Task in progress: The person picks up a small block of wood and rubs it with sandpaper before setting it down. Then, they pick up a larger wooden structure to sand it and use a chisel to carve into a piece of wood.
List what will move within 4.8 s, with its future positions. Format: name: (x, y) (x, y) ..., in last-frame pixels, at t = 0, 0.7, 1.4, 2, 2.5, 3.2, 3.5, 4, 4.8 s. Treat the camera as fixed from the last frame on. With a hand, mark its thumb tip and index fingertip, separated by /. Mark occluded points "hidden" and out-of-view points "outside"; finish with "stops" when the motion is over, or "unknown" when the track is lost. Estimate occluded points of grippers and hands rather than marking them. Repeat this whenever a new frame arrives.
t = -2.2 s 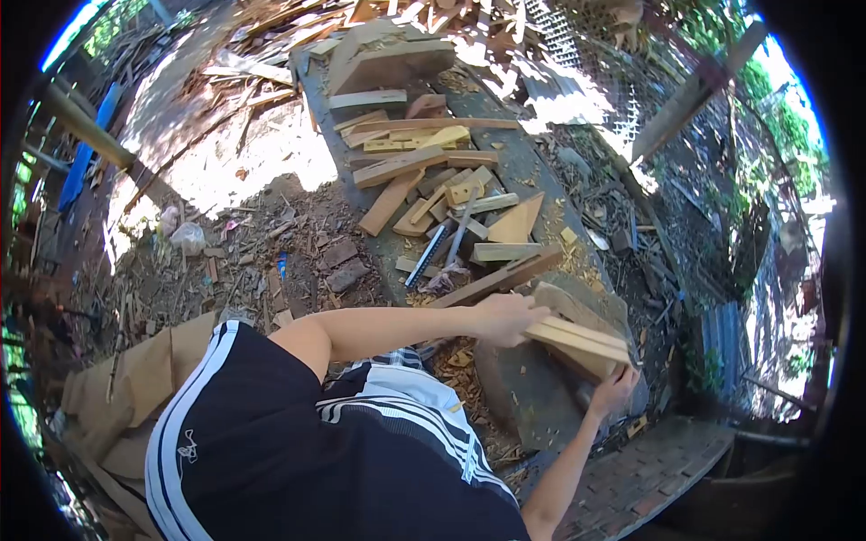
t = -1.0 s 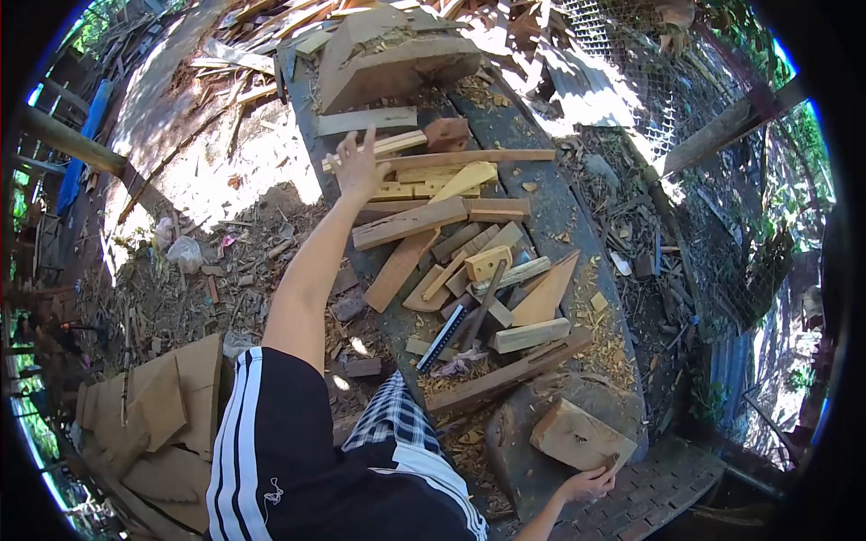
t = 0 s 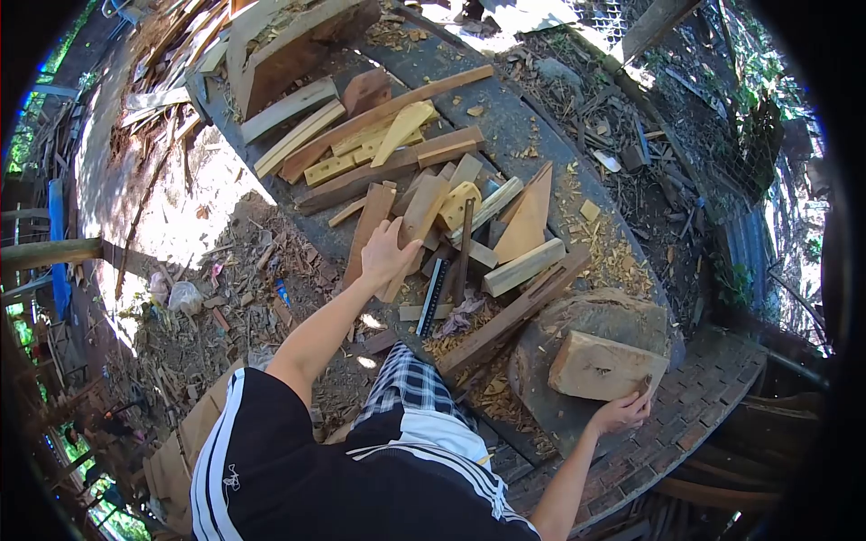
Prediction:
folded dark red sandpaper: (643, 387) (642, 388) (643, 386) (645, 385) (643, 386) (642, 380) (642, 376) (626, 408) (232, 75)
brown wooden bar with pale edge: (415, 233) (382, 239) stops
yellow wood strip with holes: (341, 164) (359, 158) (371, 166) (396, 190) (416, 215) stops
left hand: (416, 243)/(399, 219) (341, 179)/(339, 159) (352, 201)/(342, 179) (389, 214)/(389, 204) (488, 244)/(495, 222) (397, 309)/(396, 297) (323, 388)/(319, 379) (326, 390)/(323, 380) (212, 182)/(219, 176)
right hand: (638, 393)/(652, 389) (638, 396)/(653, 391) (639, 393)/(654, 389) (636, 391)/(651, 388) (638, 393)/(651, 386) (635, 385)/(648, 376) (636, 382)/(648, 373) (619, 408)/(629, 398) (223, 70)/(236, 62)

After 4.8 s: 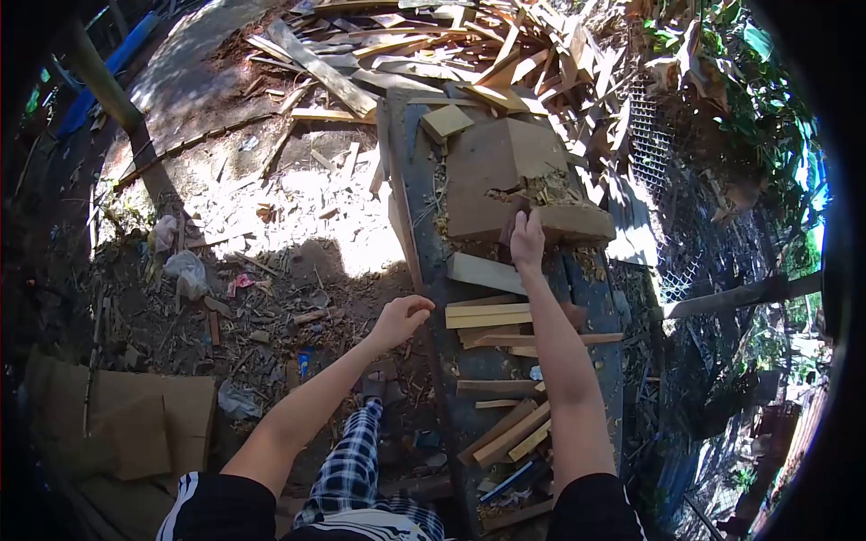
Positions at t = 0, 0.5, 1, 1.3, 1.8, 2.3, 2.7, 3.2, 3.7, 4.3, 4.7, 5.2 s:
folded dark red sandpaper: (516, 220) (518, 162) (514, 160) (514, 160) (520, 163) (526, 166) (531, 168) (606, 360) (565, 455) hidden hidden hidden
small square wooden block with two rails: (445, 123) (445, 123) (455, 120) (453, 123) (559, 147) (515, 137) (457, 173) (520, 336) (567, 440) hidden hidden hidden
left hand: (427, 313)/(431, 306) (422, 227)/(426, 223) (464, 124)/(454, 97) (461, 132)/(452, 106) (550, 166)/(572, 131) (497, 104)/(537, 122) (457, 153)/(476, 173) (520, 331)/(513, 296) (570, 408)/(569, 388) (473, 172)/(470, 163) (483, 84)/(481, 74) (503, 85)/(493, 78)
right hand: (519, 210)/(525, 208) (512, 168)/(525, 163) (512, 169)/(524, 157) (511, 170)/(524, 157) (510, 177)/(522, 165) (503, 183)/(520, 162) (526, 169)/(533, 172) (617, 351)/(614, 349) (573, 453)/(568, 441) (573, 427)/(580, 431) (558, 377)/(568, 392) (543, 392)/(550, 403)

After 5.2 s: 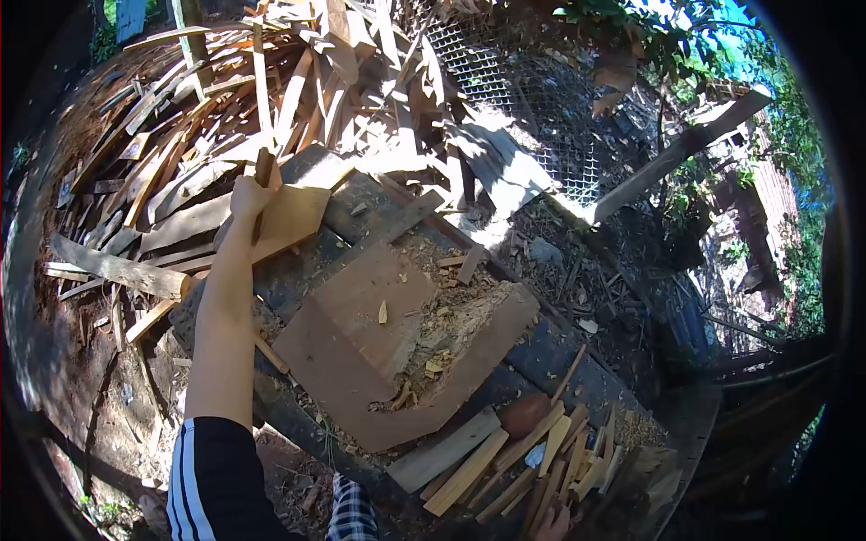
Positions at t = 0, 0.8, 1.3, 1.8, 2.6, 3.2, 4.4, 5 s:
folded dark red sandpaper: hidden outside outside outside (666, 533) (662, 510) (672, 493) (677, 485)
large angular wooden structure: (280, 210) (386, 345) (591, 529) (623, 525) (656, 495) (661, 489) (661, 499) (661, 497)
left hand: (274, 190)/(256, 185) (398, 411)/(359, 352) outside outside/(642, 533) (680, 494)/(688, 477) (683, 496)/(684, 483) (691, 495)/(691, 488) (691, 495)/(689, 489)
right hand: (551, 507)/(561, 498) outside outside outside (663, 538)/(666, 533) (662, 512)/(663, 510) (673, 493)/(674, 492) (676, 487)/(679, 484)

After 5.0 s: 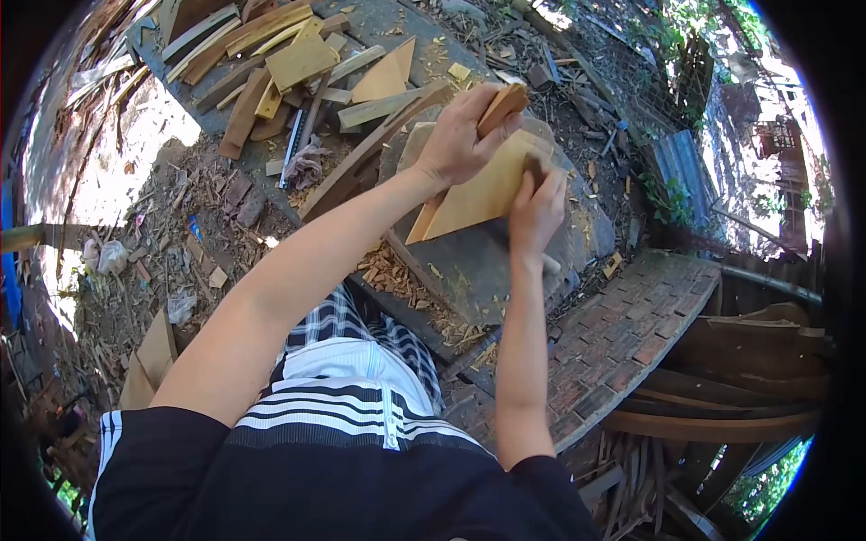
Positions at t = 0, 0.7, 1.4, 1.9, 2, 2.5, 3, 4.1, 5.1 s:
folded dark red sandpaper: (533, 169) (510, 171) (491, 144) (478, 168) (455, 191) (574, 247) (544, 272) (451, 236) (450, 279)
large angular wooden structure: (480, 176) (485, 172) (483, 178) (506, 172) (505, 176) (477, 151) (446, 131) (486, 148) (495, 149)
left hand: (518, 122)/(507, 100) (517, 120)/(505, 100) (518, 118)/(507, 100) (517, 116)/(505, 100) (515, 114)/(503, 99) (452, 90)/(435, 77) (419, 70)/(414, 77) (510, 132)/(520, 106) (505, 115)/(515, 102)
right hand: (528, 171)/(540, 172) (513, 176)/(523, 174) (496, 158)/(504, 159) (481, 191)/(488, 187) (461, 213)/(466, 208) (575, 253)/(581, 253) (545, 279)/(551, 278) (457, 257)/(462, 258) (511, 224)/(499, 218)

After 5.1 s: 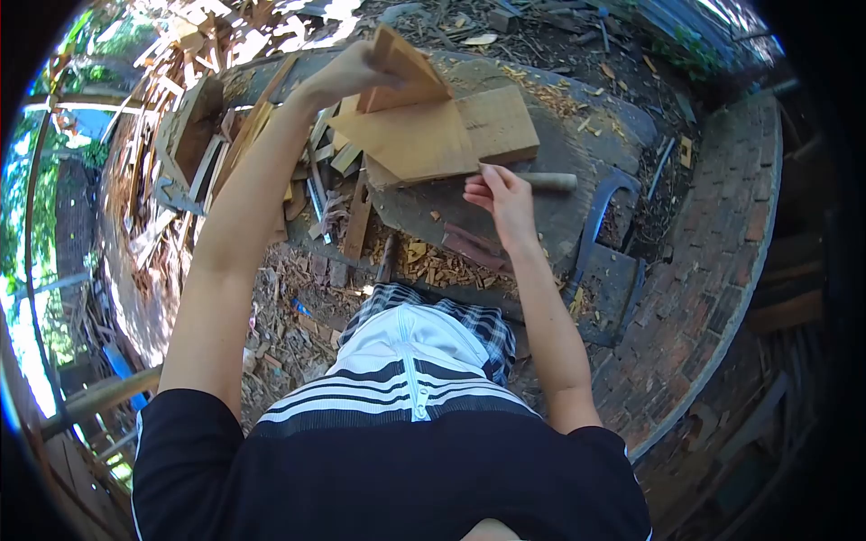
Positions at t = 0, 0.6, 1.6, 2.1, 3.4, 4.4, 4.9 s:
wide chisel with wooden handle: hidden hidden hidden hidden (340, 170) (332, 181) (329, 187)
thin tool with pale wooden handle: (541, 181) (541, 181) (527, 183) (521, 184) (512, 198) stops
long slotted wooden hand plane: (359, 216) (359, 216) (359, 216) (351, 165) (314, 173) stops
left hand: (400, 87)/(405, 70) (380, 104)/(384, 76) (362, 230)/(351, 211) (346, 223)/(337, 194) (352, 188)/(338, 191) (316, 193)/(309, 178) (329, 192)/(332, 195)
right hand: (486, 166)/(476, 168) (473, 152)/(463, 162) (489, 159)/(487, 169) (539, 195)/(532, 168) (416, 219)/(407, 202) (379, 233)/(369, 219) (356, 243)/(348, 233)

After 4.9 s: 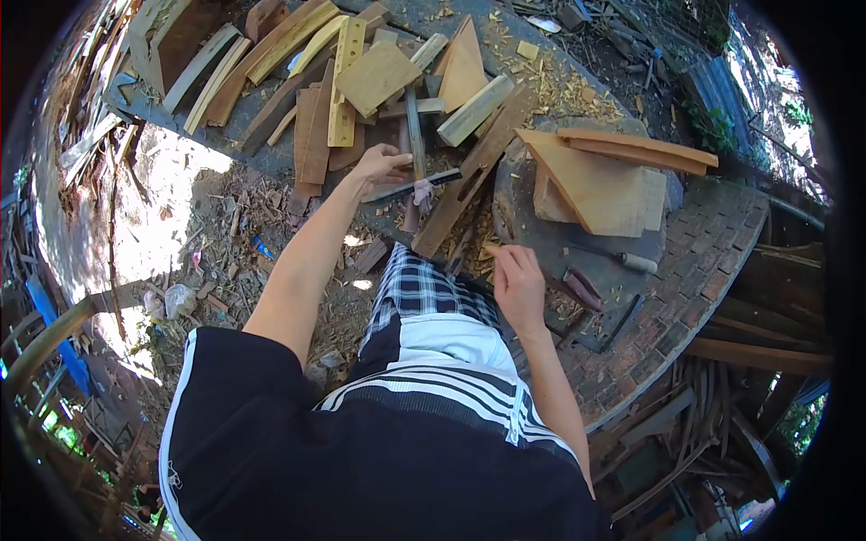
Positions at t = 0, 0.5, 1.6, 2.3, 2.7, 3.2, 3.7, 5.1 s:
brown wooden bar with pale edge: (319, 124) (319, 124) (311, 120) (336, 157) (571, 302) (675, 348) (677, 313) (666, 286)
wide chisel with wooden handle: (403, 146) (343, 166) (315, 227) (272, 243) (362, 289) (635, 301) (719, 250) (667, 203)
left hand: (410, 157)/(399, 155) (328, 156)/(347, 152) (336, 213)/(325, 204) (281, 236)/(280, 245) (377, 250)/(374, 269) (696, 291)/(675, 294) (775, 261)/(758, 259) (733, 193)/(717, 190)
right hand: (500, 264)/(492, 251) (429, 230)/(427, 220) (329, 166)/(340, 170) (426, 222)/(381, 216) (589, 333)/(506, 310) (663, 361)/(632, 333) (646, 320)/(643, 301) (637, 300)/(637, 287)

